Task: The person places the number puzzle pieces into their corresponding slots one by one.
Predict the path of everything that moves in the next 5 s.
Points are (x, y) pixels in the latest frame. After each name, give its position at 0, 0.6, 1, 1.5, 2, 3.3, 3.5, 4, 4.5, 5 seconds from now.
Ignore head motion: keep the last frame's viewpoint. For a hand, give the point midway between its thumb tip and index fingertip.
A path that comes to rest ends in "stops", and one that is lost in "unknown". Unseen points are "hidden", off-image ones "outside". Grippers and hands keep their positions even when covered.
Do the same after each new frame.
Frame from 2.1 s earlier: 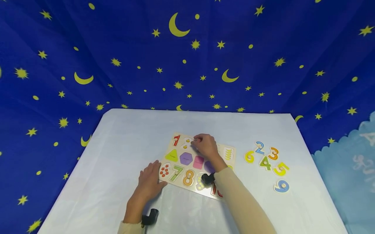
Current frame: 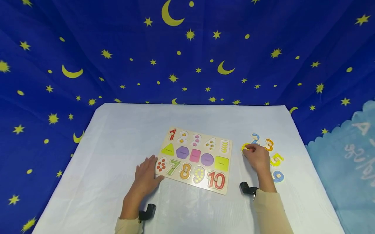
yellow number 6 puzzle piece: (245, 148) (243, 149) (234, 149) (223, 148) (209, 148) (179, 157) (173, 160) (162, 163) stops
right hand: (245, 149) (243, 150) (234, 149) (222, 148) (208, 150) (176, 157) (171, 159) (160, 164) (158, 165) (160, 162)

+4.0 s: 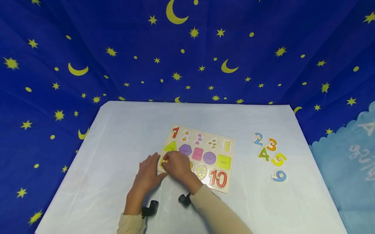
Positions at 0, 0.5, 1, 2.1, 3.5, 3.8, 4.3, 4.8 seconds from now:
right hand: (162, 161) (161, 162) (163, 159) (198, 151) (251, 153) (260, 153) (265, 154) (263, 155)

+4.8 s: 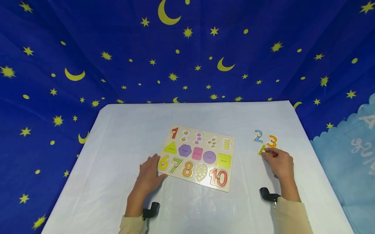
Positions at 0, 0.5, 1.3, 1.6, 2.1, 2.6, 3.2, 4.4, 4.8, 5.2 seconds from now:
green number 4 puzzle piece: (263, 151) (261, 150) (253, 149) (247, 147) (233, 143) (223, 140) (214, 141) stops
right hand: (264, 152) (262, 151) (254, 149) (247, 149) (234, 144) (223, 141) (214, 142) (213, 143) (220, 146) (232, 149)

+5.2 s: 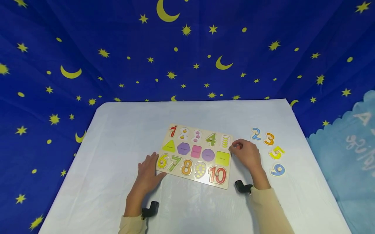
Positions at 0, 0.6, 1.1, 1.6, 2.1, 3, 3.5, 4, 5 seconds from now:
yellow number 5 puzzle piece: (277, 153) (277, 153) (277, 153) (275, 153) (274, 153) (266, 151) (257, 149) (251, 147) (236, 144)
right hand: (231, 147) (252, 152) (272, 152) (277, 153) (277, 153) (268, 150) (259, 148) (252, 147) (236, 143)

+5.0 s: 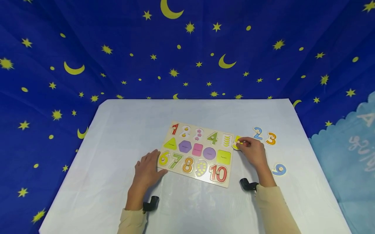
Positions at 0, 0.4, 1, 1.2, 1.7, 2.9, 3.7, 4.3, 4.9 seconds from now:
yellow number 5 puzzle piece: (237, 143) (230, 141) stops
right hand: (237, 143) (231, 141) (226, 141) (226, 141) (227, 141) (270, 138) (273, 138) (272, 138) (266, 136)

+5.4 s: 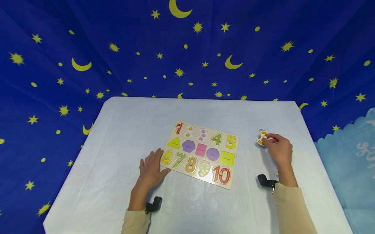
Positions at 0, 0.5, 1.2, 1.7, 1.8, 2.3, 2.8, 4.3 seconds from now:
orange number 3 puzzle piece: (262, 138) (256, 137) (246, 137) (240, 137) (238, 137) (231, 137) (226, 136) (203, 135)
right hand: (265, 137) (258, 137) (247, 136) (241, 136) (240, 136) (232, 136) (226, 134) (203, 135)

